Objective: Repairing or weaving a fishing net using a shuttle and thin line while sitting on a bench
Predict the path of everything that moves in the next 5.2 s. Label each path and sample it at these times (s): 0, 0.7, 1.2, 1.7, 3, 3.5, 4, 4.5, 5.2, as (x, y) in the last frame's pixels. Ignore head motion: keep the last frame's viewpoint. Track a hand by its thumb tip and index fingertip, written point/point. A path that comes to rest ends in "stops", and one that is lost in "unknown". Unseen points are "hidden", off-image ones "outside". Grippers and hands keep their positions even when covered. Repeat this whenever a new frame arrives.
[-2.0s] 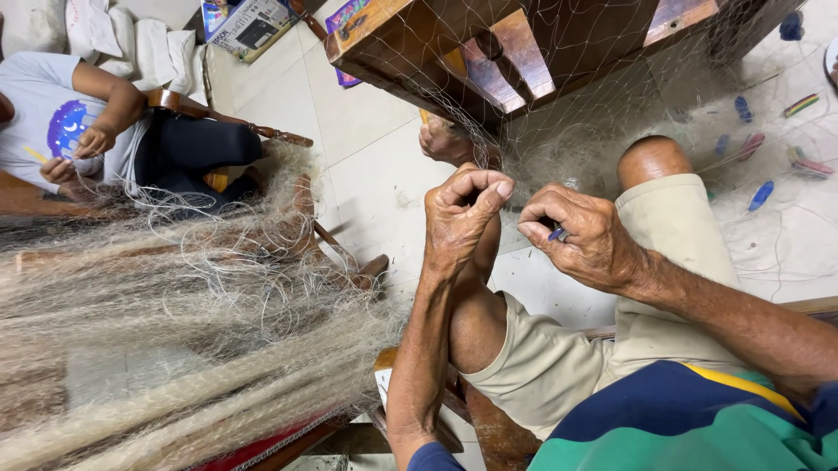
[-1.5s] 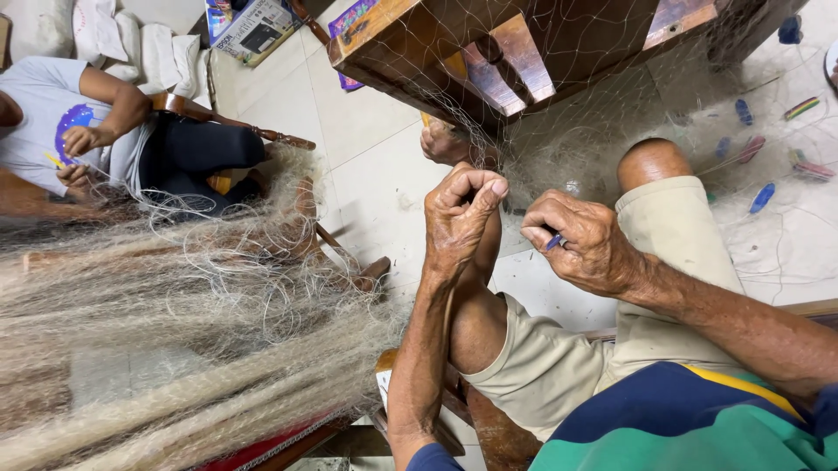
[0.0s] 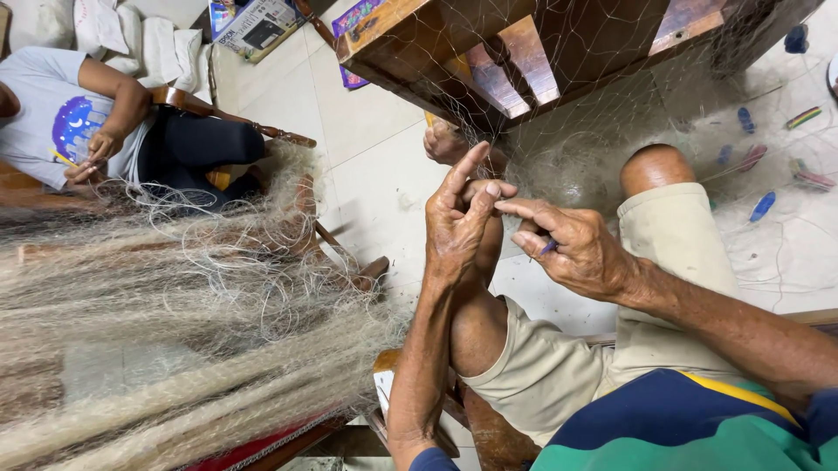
purple netting shuttle: (549, 245) (554, 246) (550, 252) (574, 229) (601, 234) (614, 194) (610, 133) (519, 97) (632, 70)
clear mesh fishing net: (583, 92) (599, 82) (585, 87) (554, 86) (592, 85) (569, 75) (540, 74) (541, 56) (503, 93)
left hand: (499, 186)/(486, 142) (493, 179)/(481, 141) (479, 169)/(463, 142) (479, 171)/(447, 138) (445, 165)/(435, 142) (421, 172)/(421, 145) (410, 174)/(415, 148) (406, 175)/(410, 150) (402, 175)/(412, 156)
right hand: (515, 230)/(503, 206) (522, 228)/(501, 209) (514, 235)/(491, 215) (531, 220)/(509, 202) (559, 218)/(536, 189) (613, 172)/(584, 140) (606, 130)/(595, 110) (535, 108)/(507, 81) (741, 77)/(665, 22)

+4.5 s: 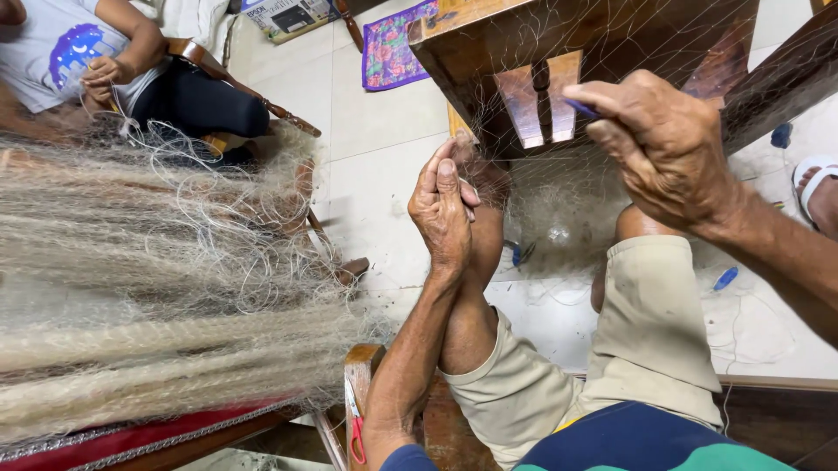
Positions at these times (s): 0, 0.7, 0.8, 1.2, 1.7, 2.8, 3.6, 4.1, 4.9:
purple netting shuttle: (583, 109) (694, 103) (703, 93) (679, 148) (686, 184) (658, 178) (704, 243) (740, 257) (364, 88)
clear mesh fishing net: (596, 85) (557, 108) (551, 107) (548, 104) (566, 101) (585, 94) (577, 89) (576, 87) (671, 35)
left hand: (446, 165)/(452, 143) (442, 163)/(453, 149) (442, 162)/(458, 149) (457, 162)/(481, 162) (485, 170)/(485, 163) (444, 165)/(450, 174) (482, 164)/(485, 153) (460, 165)/(459, 163) (506, 112)/(501, 114)
right hand: (596, 121)/(575, 93) (792, 121)/(729, 70) (788, 91)/(722, 70) (787, 126)/(729, 105) (777, 182)/(746, 149) (661, 182)/(650, 182) (703, 250)/(684, 239) (672, 247)/(650, 247) (395, 121)/(354, 107)

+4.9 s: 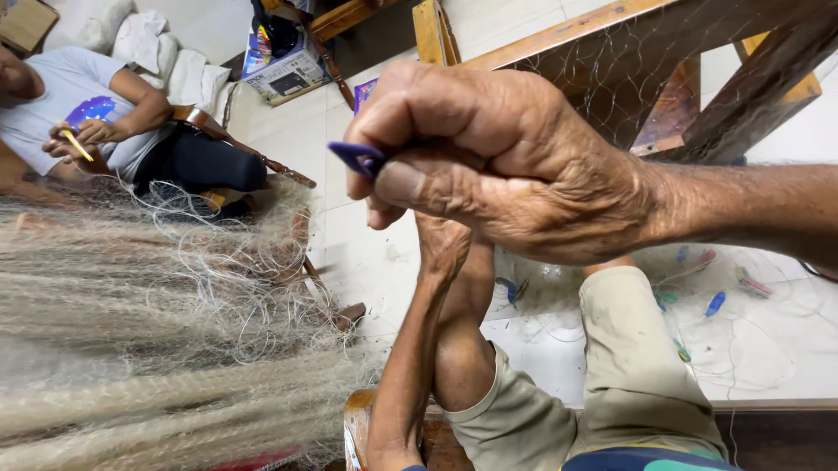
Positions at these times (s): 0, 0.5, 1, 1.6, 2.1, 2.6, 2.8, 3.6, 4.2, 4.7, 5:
purple netting shuttle: (360, 158) (364, 201) (540, 260) (680, 308) (653, 310) (662, 306) (676, 300) (650, 296) (684, 211) (728, 132) (653, 91)
clear mesh fishing net: (622, 92) (595, 95) (570, 98) (559, 131) (554, 130) (551, 133) (552, 133) (579, 128) (573, 129) (564, 132) (554, 132)
right hand: (385, 182)/(352, 172) (706, 204)/(609, 199) unknown

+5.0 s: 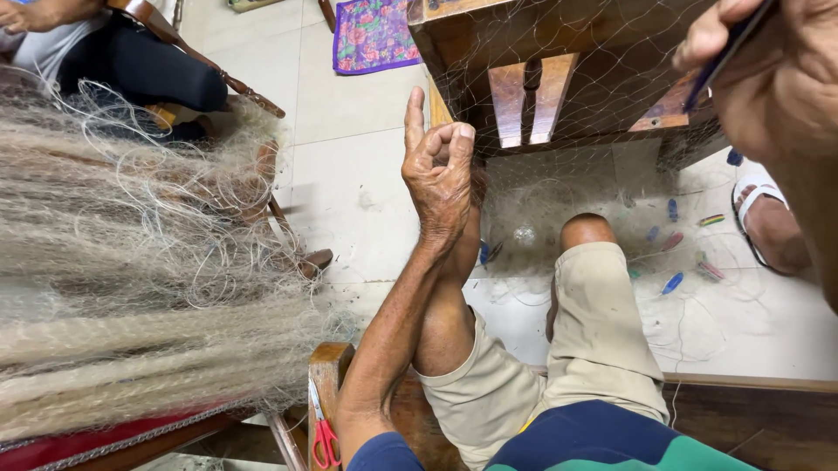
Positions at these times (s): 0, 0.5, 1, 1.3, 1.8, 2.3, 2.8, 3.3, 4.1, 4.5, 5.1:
purple netting shuttle: (723, 55) (537, 84) (521, 95) (530, 101) (529, 114) (525, 118) (505, 130) (503, 117) (473, 219) (454, 271) (487, 255)
clear mesh fishing net: (596, 89) (574, 120) (581, 132) (577, 133) (574, 141) (568, 144) (574, 155) (617, 64) (607, 89) (611, 89) (629, 92)
left hand: (464, 129)/(469, 132) (466, 132)/(474, 136) (473, 137)/(479, 136) (472, 138)/(478, 136) (468, 136)/(476, 137) (467, 136)/(473, 137) (467, 136)/(473, 135) (473, 138)/(477, 135) (484, 144)/(485, 140) (490, 149)/(494, 147) (504, 154)/(510, 155)
right hand: outside/(727, 12) (582, 70)/(566, 71) (562, 82)/(522, 80) (561, 92)/(532, 92) (542, 112)/(529, 115) (537, 120)/(510, 101) (510, 143)/(515, 119) (500, 122)/(492, 106) (457, 249)/(433, 252) (456, 301)/(427, 303) (498, 251)/(474, 237)

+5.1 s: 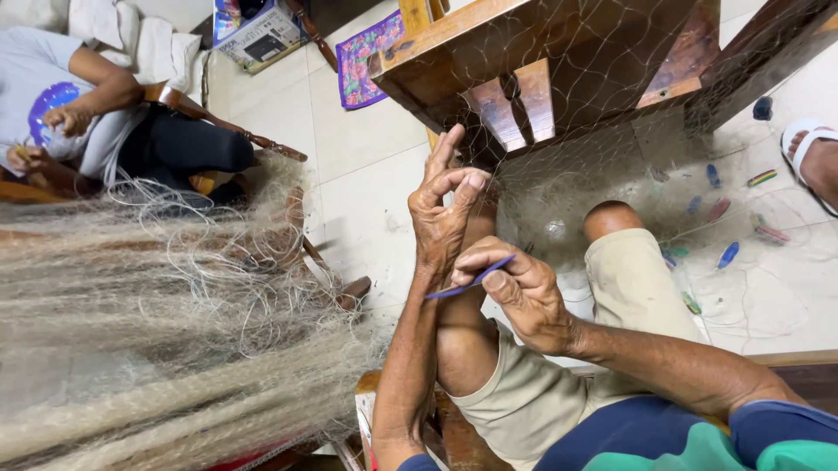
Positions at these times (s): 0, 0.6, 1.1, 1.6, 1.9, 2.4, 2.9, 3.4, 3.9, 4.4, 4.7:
purple netting shuttle: (471, 280) (473, 267) (472, 259) (473, 257) (505, 242) (537, 191) (512, 243) (514, 260) (509, 244) (512, 239) (531, 243)
clear mesh fishing net: (589, 89) (607, 88) (614, 87) (609, 86) (606, 85) (613, 79) (619, 81) (616, 82) (615, 83) (612, 83) (604, 82)
left hand: (479, 174)/(486, 173) (483, 181)/(490, 177) (489, 180)/(495, 178) (493, 179)/(495, 178) (490, 176)/(493, 177) (496, 174)/(497, 172) stops
right hand: (480, 274)/(457, 264) (481, 246)/(458, 245) (479, 241)/(457, 241) (479, 239)/(458, 238) (502, 230)/(485, 210) (535, 193)/(537, 182) (510, 228)/(504, 219) (509, 233)/(498, 216) (505, 235)/(491, 206) (507, 236)/(490, 198) (529, 239)/(507, 216)

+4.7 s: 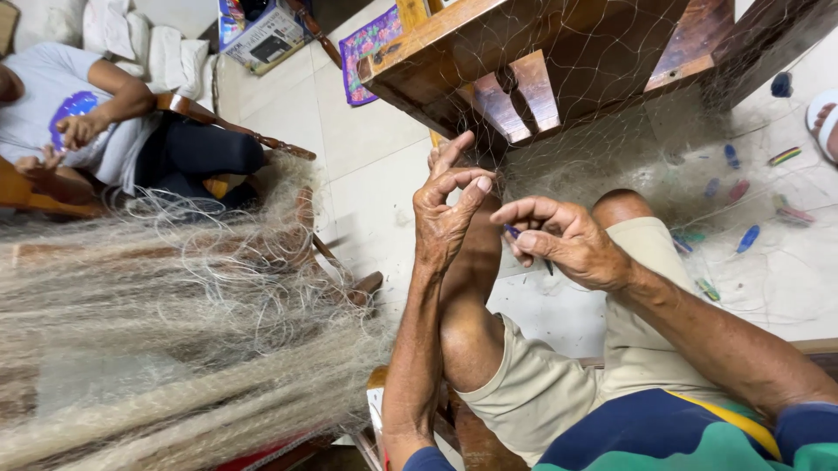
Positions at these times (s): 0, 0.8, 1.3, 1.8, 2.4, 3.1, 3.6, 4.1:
purple netting shuttle: (524, 245) (557, 239) (556, 233) (562, 224) (592, 223) (623, 218) (628, 210) (623, 219)
clear mesh fishing net: (592, 79) (554, 66) (529, 79) (542, 79) (539, 78) (539, 76) (544, 76) (584, 55)
left hand: (488, 180)/(490, 174) (491, 156)/(490, 154) (495, 170)/(498, 170) (503, 175)/(506, 173) (507, 171)/(510, 169) (516, 169)/(519, 167) (523, 172)/(522, 168) (561, 144)/(558, 128)
right hand: (521, 241)/(499, 218) (556, 226)/(537, 210) (553, 226)/(539, 204) (559, 217)/(543, 196) (596, 213)/(579, 203) (627, 208)/(611, 197) (630, 198)/(618, 184) (622, 211)/(611, 196)

